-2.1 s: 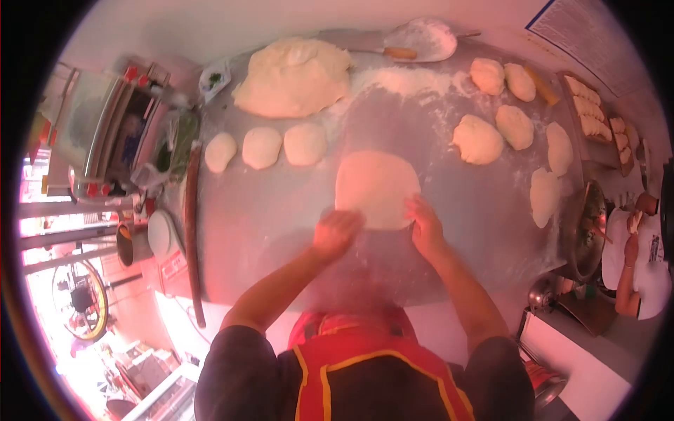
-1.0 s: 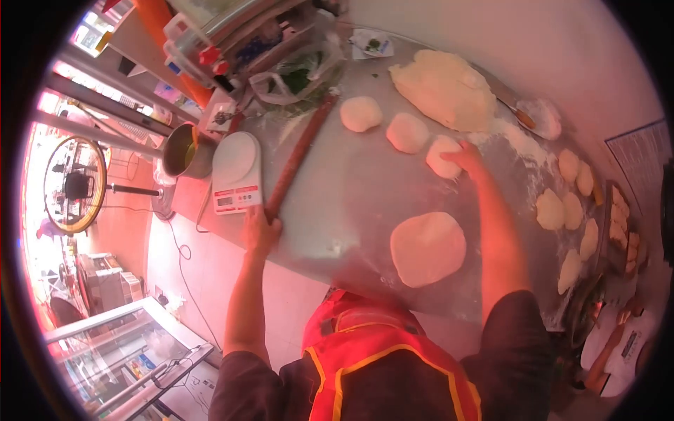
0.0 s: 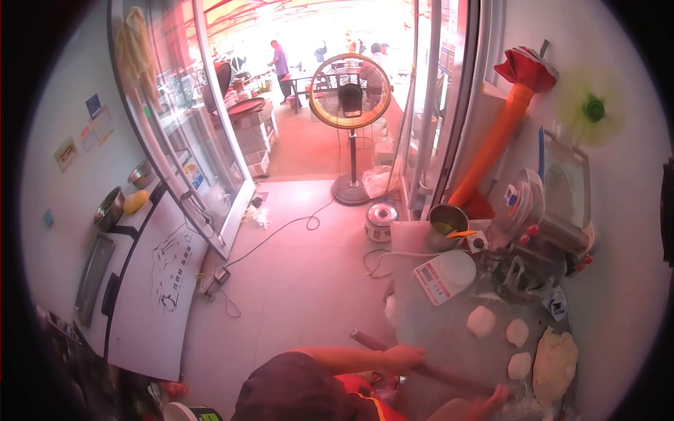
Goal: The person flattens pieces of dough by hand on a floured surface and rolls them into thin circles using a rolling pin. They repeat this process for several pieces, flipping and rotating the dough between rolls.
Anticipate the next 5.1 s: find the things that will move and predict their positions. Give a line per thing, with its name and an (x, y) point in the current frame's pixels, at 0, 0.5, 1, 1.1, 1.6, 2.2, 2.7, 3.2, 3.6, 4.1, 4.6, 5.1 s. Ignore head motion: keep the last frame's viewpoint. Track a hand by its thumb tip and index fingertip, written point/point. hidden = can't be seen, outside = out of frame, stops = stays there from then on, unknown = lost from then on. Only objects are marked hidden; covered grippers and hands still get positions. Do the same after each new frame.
long wooden rolling pin: (430, 370) (431, 414) (435, 415) (436, 415) (444, 411) (486, 395) (466, 412) (455, 419) outside (451, 397) (453, 387) (444, 420)
left hand: (407, 371)/(419, 361) (417, 408)/(428, 403) (420, 409)/(431, 403) (420, 408)/(433, 401) (436, 396)/(447, 380) (497, 357)/(510, 343) (451, 382)/(465, 369) (428, 389)/(443, 379) (403, 401)/(418, 394) (377, 386)/(375, 375) (376, 380)/(374, 370) (369, 409)/(365, 400)
right hand: (485, 392)/(502, 384) outside outside outside outside (517, 409)/(531, 405) outside outside outside (478, 379)/(495, 369) (477, 369)/(492, 360) (470, 408)/(485, 401)

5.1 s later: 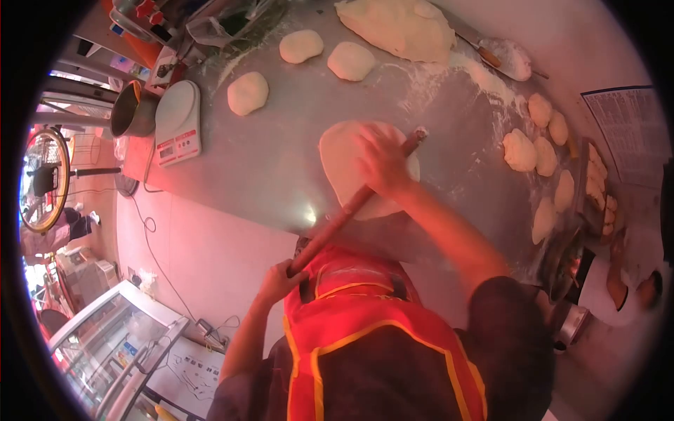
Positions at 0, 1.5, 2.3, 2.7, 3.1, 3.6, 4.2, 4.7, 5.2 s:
long wooden rolling pin: (355, 203) (422, 131) (428, 139) (420, 157) (391, 205) (375, 151) (390, 226) (345, 204) (374, 203)
flat dough sheet: (366, 169) (360, 153) (368, 184) (367, 174) stops
left hand: (305, 275)/(294, 272) (334, 142)/(329, 127) (359, 222)/(364, 197) (346, 206)/(335, 178) (304, 238)/(288, 216) (292, 145)/(278, 121) (312, 248)/(304, 227) (262, 260)/(259, 250) (381, 202)/(389, 172)
right hand: (358, 161)/(359, 138) (400, 150)/(401, 143) (448, 174)/(450, 160) (440, 179)/(447, 163) (413, 210)/(417, 188) (399, 123)/(408, 98) (421, 233)/(429, 210) (399, 181)/(394, 166) (389, 288)/(397, 284)

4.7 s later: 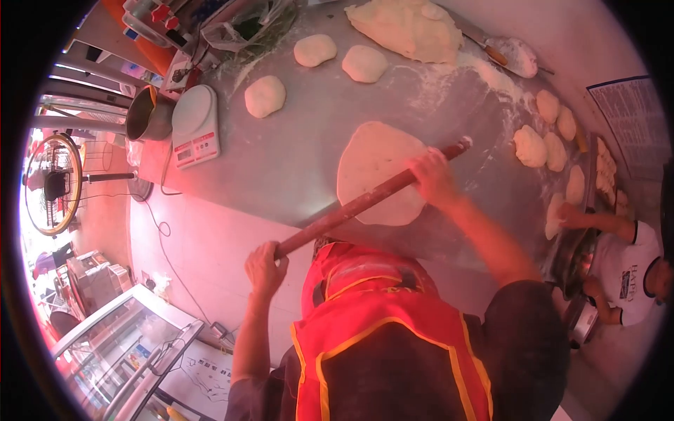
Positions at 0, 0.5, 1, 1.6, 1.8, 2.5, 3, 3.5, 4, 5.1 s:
long wooden rolling pin: (364, 201) (390, 202) (389, 203) (387, 206) (424, 201) (363, 190) (355, 190) (358, 218) (260, 166) (259, 155)
flat dough sheet: (382, 173) (382, 173) (382, 173) (382, 173) (382, 173) (382, 173) (382, 173) (382, 173) (385, 170) (417, 25)
left hand: (282, 259)/(279, 249) (399, 200)/(405, 170) (397, 186)/(402, 157) (390, 193)/(400, 166) (465, 180)/(472, 157) (301, 223)/(283, 203) (290, 218)/(283, 194) (299, 268)/(294, 259) (247, 229)/(234, 220) (413, 23)/(405, 7)
right hand: (416, 178)/(410, 163) (408, 285)/(415, 281) (410, 290)/(419, 286) (398, 294)/(406, 290) (424, 284)/(431, 283) (415, 172)/(424, 146) (411, 181)/(412, 156) (444, 188)/(453, 167) (418, 167)/(427, 157) (481, 142)/(487, 133)

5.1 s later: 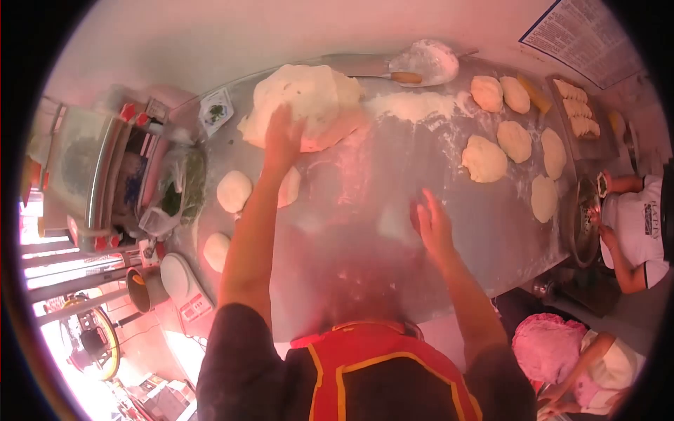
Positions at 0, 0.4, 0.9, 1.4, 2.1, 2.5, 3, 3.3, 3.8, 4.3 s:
long wooden rolling pin: (245, 286) (243, 283) (243, 283) (243, 283) (243, 283) (249, 292) (251, 293) (254, 295) (260, 299) (266, 292)
round piece of dough: (288, 186) (280, 185) (287, 209) (358, 224) (347, 234) (361, 258) stops
left hand: (294, 123)/(279, 106) (282, 180)/(264, 166) (290, 203)/(274, 198) (350, 225)/(337, 206) (272, 281)/(248, 270) (251, 306)/(237, 298) (250, 306)/(236, 298) (250, 308)/(234, 299) (250, 309)/(234, 299) (262, 321)/(253, 315)
right hand: (420, 208)/(425, 191) (371, 108)/(370, 91) (398, 198)/(405, 176) (396, 237)/(404, 214) (339, 243)/(339, 220) (324, 215)/(323, 208) (319, 191)/(321, 190) (250, 181)/(253, 179) (164, 200)/(164, 191) (341, 218)/(338, 198)

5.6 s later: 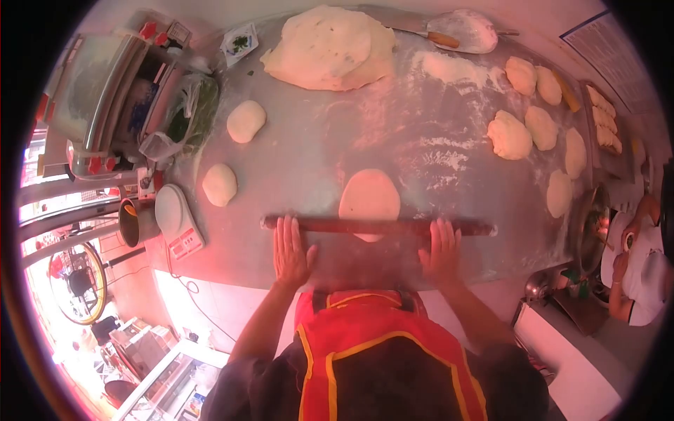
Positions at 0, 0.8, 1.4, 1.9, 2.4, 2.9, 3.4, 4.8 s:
long wooden rolling pin: (379, 226) (362, 229) (359, 241) (371, 164) (371, 182) (365, 248) (356, 271) (367, 190)
round piece of dough: (370, 204) (369, 194) (373, 196) (373, 196) (373, 196) (370, 190) (430, 122) (364, 182)
left hand: (315, 240)/(295, 214) (302, 234)/(306, 223) (306, 250)/(303, 232) (319, 115)/(303, 92) (319, 155)/(303, 130) (304, 251)/(310, 240) (309, 275)/(310, 265) (312, 176)/(299, 149)
right hand: (423, 245)/(435, 220) (373, 173)/(378, 155) (416, 231)/(421, 216) (424, 128)/(435, 106) (425, 169)/(438, 147) (374, 188)/(381, 176) (424, 148)/(424, 125) (432, 204)/(445, 182)

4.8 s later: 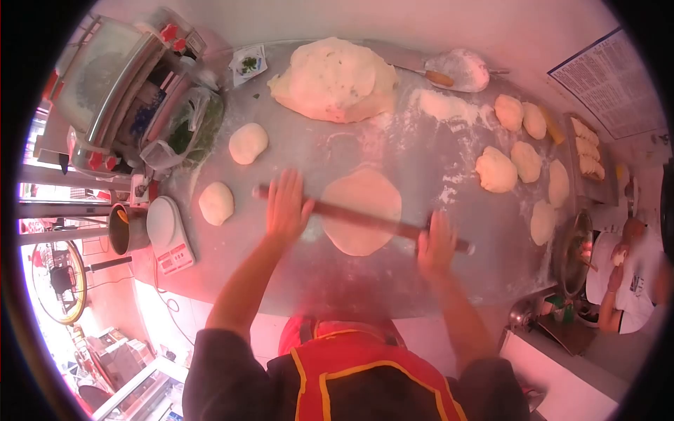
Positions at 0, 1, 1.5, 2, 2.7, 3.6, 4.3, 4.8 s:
long wooden rolling pin: (364, 219) (343, 265) (303, 303) (336, 279) (375, 226) (370, 241) (250, 237) (258, 226)
round piece of dough: (360, 212) (358, 215) (318, 211) (375, 224) (375, 224) (375, 224) (374, 221) (387, 234)
left hand: (310, 203)/(300, 176) (287, 260)/(288, 248) (281, 306)/(280, 299) (286, 282)/(283, 269) (317, 212)/(310, 183) (321, 215)/(312, 187) (241, 292)/(225, 284) (385, 238)/(385, 232)
right hand: (422, 234)/(436, 214) (373, 208)/(385, 186) (275, 205)/(279, 195) (400, 255)/(415, 232) (424, 240)/(438, 221) (422, 244)/(438, 223) (387, 195)/(390, 182) (441, 234)/(446, 222)

